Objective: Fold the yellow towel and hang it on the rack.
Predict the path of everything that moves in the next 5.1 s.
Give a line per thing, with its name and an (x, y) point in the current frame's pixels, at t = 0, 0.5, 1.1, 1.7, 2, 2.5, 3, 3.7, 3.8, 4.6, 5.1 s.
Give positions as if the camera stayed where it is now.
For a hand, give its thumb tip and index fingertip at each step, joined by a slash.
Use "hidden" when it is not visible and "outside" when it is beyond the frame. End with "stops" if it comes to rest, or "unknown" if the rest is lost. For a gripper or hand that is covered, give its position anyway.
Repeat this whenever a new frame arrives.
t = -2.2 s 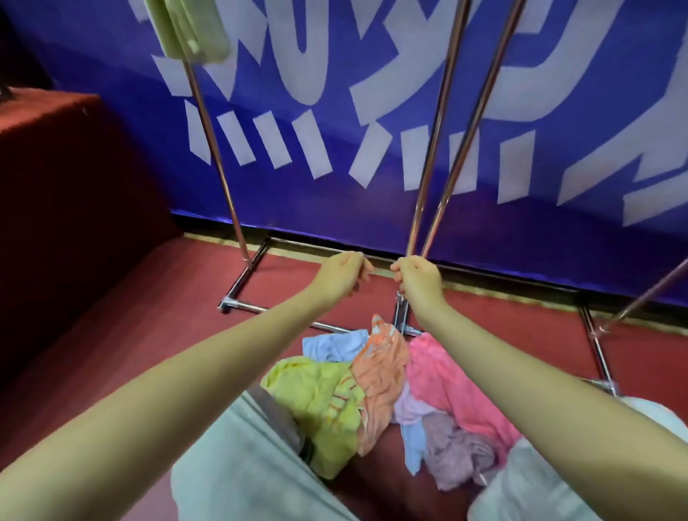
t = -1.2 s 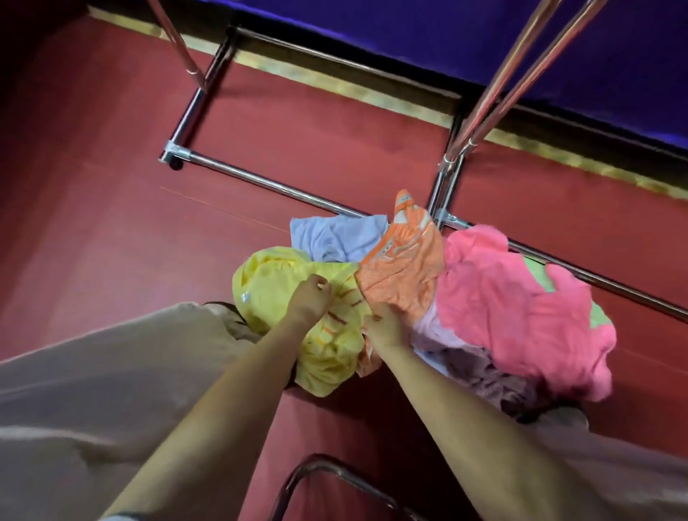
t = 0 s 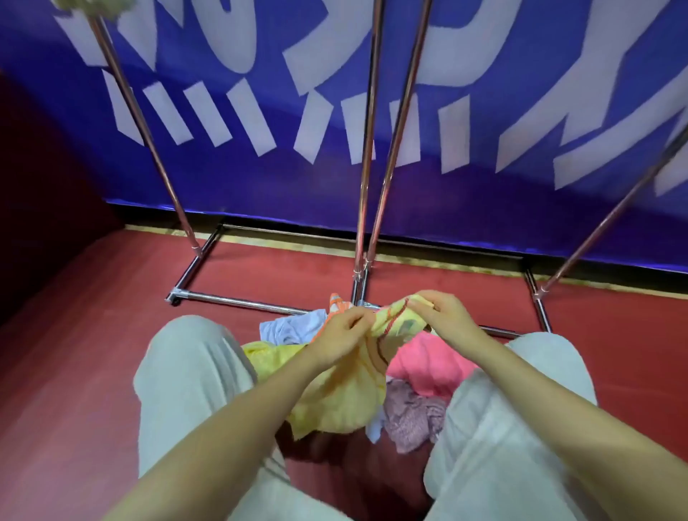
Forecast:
yellow striped towel: (349, 381) (361, 390) (371, 366) (370, 371) (361, 387) (359, 371) (361, 364) (355, 356) (358, 359) (347, 371) (360, 349)
left hand: (368, 319)/(369, 330) (338, 357)/(325, 365) (312, 350)/(305, 360) (352, 331)/(356, 334) (356, 334)/(362, 338) (342, 344)/(338, 351) (331, 348)/(322, 359) (325, 326)/(328, 329) (331, 334)/(337, 336) (336, 345)/(332, 348) (320, 329)/(318, 334)
right hand: (408, 302)/(401, 307) (407, 324)/(398, 324) (481, 313)/(475, 310) (409, 330)/(401, 326) (373, 351)/(364, 342) (397, 331)/(396, 340) (449, 316)/(440, 318) (411, 329)/(407, 335) (387, 337)/(384, 336) (374, 336)/(368, 339) (406, 318)/(399, 322)

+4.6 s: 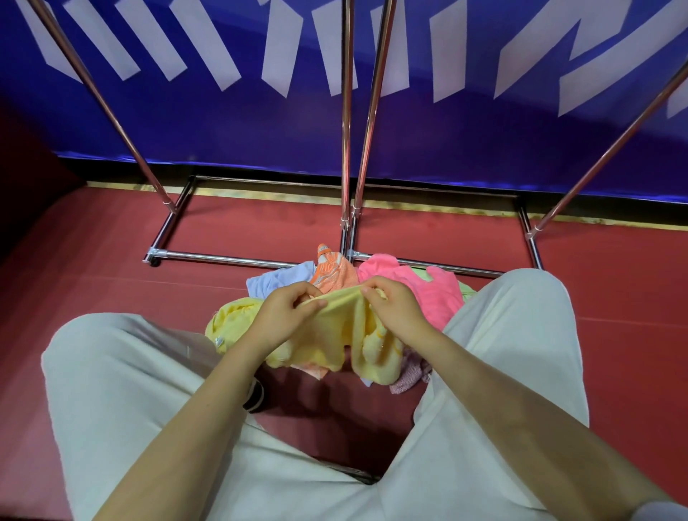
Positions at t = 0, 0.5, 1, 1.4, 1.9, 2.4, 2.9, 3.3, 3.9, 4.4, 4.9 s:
yellow striped towel: (335, 328) (349, 304) (341, 305) (351, 338) (360, 334) (364, 317) (366, 317) (369, 318) (374, 325) (360, 311) (329, 334)
left hand: (324, 301)/(319, 304) (305, 285)/(303, 290) (295, 277)/(305, 280) (313, 273)/(323, 285) (337, 270)/(344, 267) (362, 258)/(373, 260) (357, 267)/(370, 268) (368, 265)/(377, 259) (376, 272)/(386, 274) (348, 255)/(358, 261) (269, 253)/(282, 250)
right hand: (364, 289)/(358, 292) (398, 268)/(390, 273) (395, 273)/(388, 280) (419, 266)/(404, 277) (410, 270)/(391, 276) (390, 274)/(375, 271) (381, 268)/(376, 267) (377, 267)/(377, 271) (380, 268)/(385, 274) (365, 282)/(365, 286) (356, 313)/(364, 324)

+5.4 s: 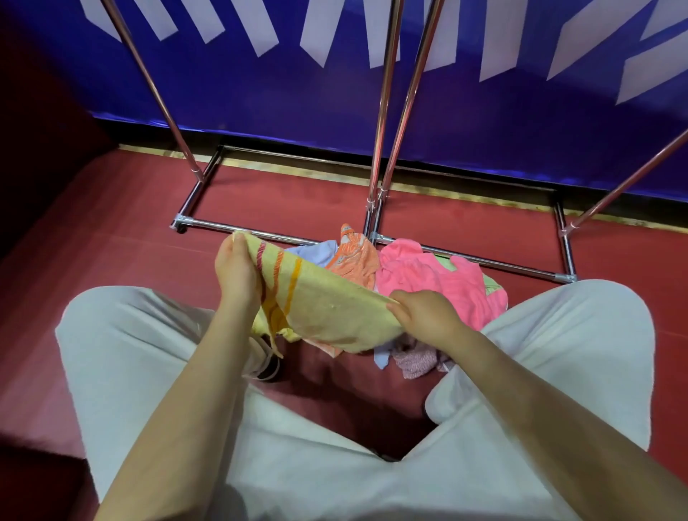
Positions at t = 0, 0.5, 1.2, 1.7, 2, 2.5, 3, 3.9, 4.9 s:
yellow striped towel: (320, 304) (354, 288) (364, 283) (374, 296) (380, 290) (372, 302) (389, 301) (384, 304) (375, 297)
left hand: (239, 237)/(253, 243) (289, 225)/(304, 228) (262, 237)/(272, 248) (270, 235)/(282, 240) (287, 245)/(297, 260) (329, 246)/(342, 257) (372, 245)/(385, 249) (383, 256)/(393, 254) (355, 239)/(368, 252)
right hand: (390, 301)/(396, 304) (432, 291)/(439, 292) (461, 248)/(459, 259) (477, 242)/(478, 253) (476, 252)/(467, 259) (412, 251)/(409, 255) (383, 251)/(370, 241) (387, 246)/(383, 248) (378, 265)/(380, 254)

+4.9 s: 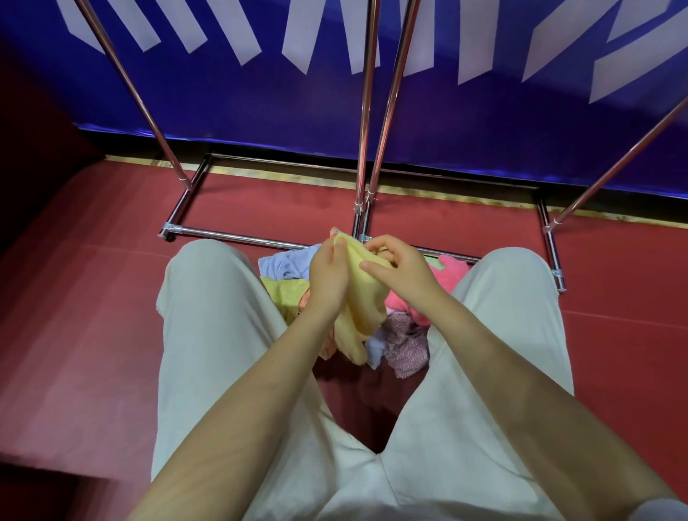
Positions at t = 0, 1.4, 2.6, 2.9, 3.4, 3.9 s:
yellow striped towel: (360, 295) (349, 286) (351, 290) (353, 301) (358, 294) (361, 287)
left hand: (339, 239)/(352, 252) (312, 246)/(321, 253) (307, 243)/(317, 255) (322, 247)/(326, 251) (339, 240)/(353, 248) (340, 235)/(354, 241)
right hand: (361, 264)/(364, 253) (390, 265)/(387, 244) (383, 244)/(387, 252) (365, 252)/(376, 257) (366, 251)/(357, 244) (360, 246)/(371, 231)

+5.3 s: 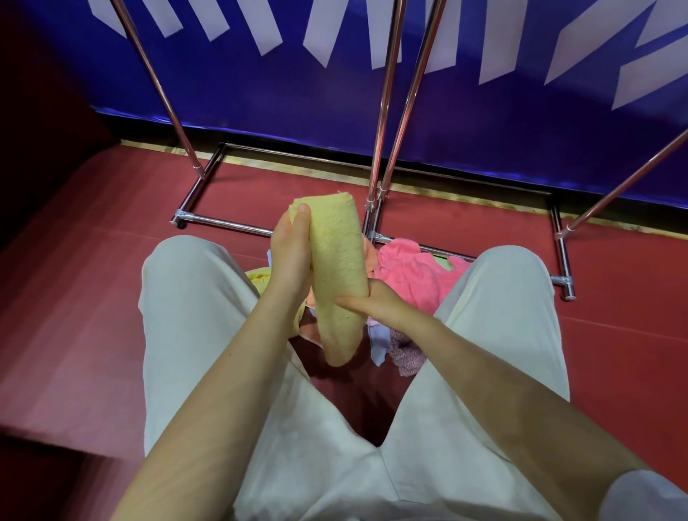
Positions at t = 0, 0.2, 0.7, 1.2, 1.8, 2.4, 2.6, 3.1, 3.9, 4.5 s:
yellow striped towel: (335, 274) (323, 267) (312, 272) (327, 282) (320, 214) outside outside outside outside outside
left hand: (303, 207)/(321, 210) (268, 206)/(284, 212) (245, 219)/(260, 224) (248, 228)/(260, 235) (225, 184)/(235, 180) outside outside outside outside outside
right hand: (335, 299)/(334, 289) (337, 291)/(341, 282) (349, 292)/(349, 297) (357, 276)/(352, 275) (339, 203)/(339, 209) outside outside outside outside outside

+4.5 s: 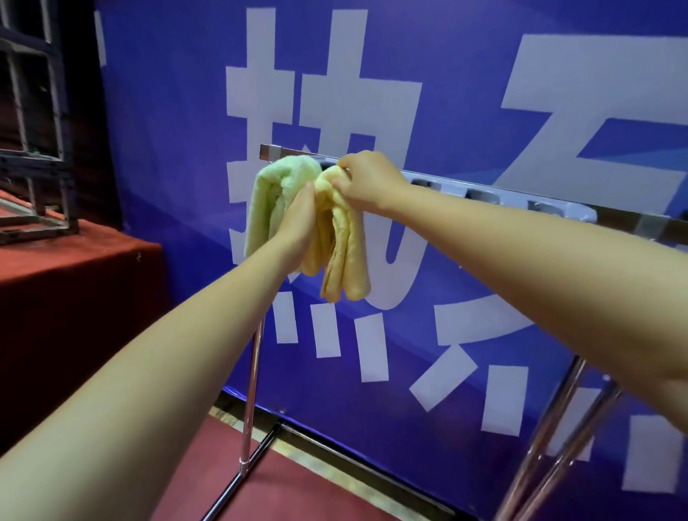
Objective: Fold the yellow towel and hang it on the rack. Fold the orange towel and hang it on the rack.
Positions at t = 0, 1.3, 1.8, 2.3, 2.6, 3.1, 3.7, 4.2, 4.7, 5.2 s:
yellow striped towel: (339, 231) (338, 227) (326, 252) (326, 252) hidden hidden hidden hidden hidden hidden
left hand: (314, 183)/(341, 195) (317, 197)/(333, 215) (448, 403)/(479, 435) outside outside outside outside outside outside outside
right hand: (337, 174)/(349, 184) (364, 194)/(354, 210) (523, 449)/(516, 478) outside outside outside outside outside outside outside

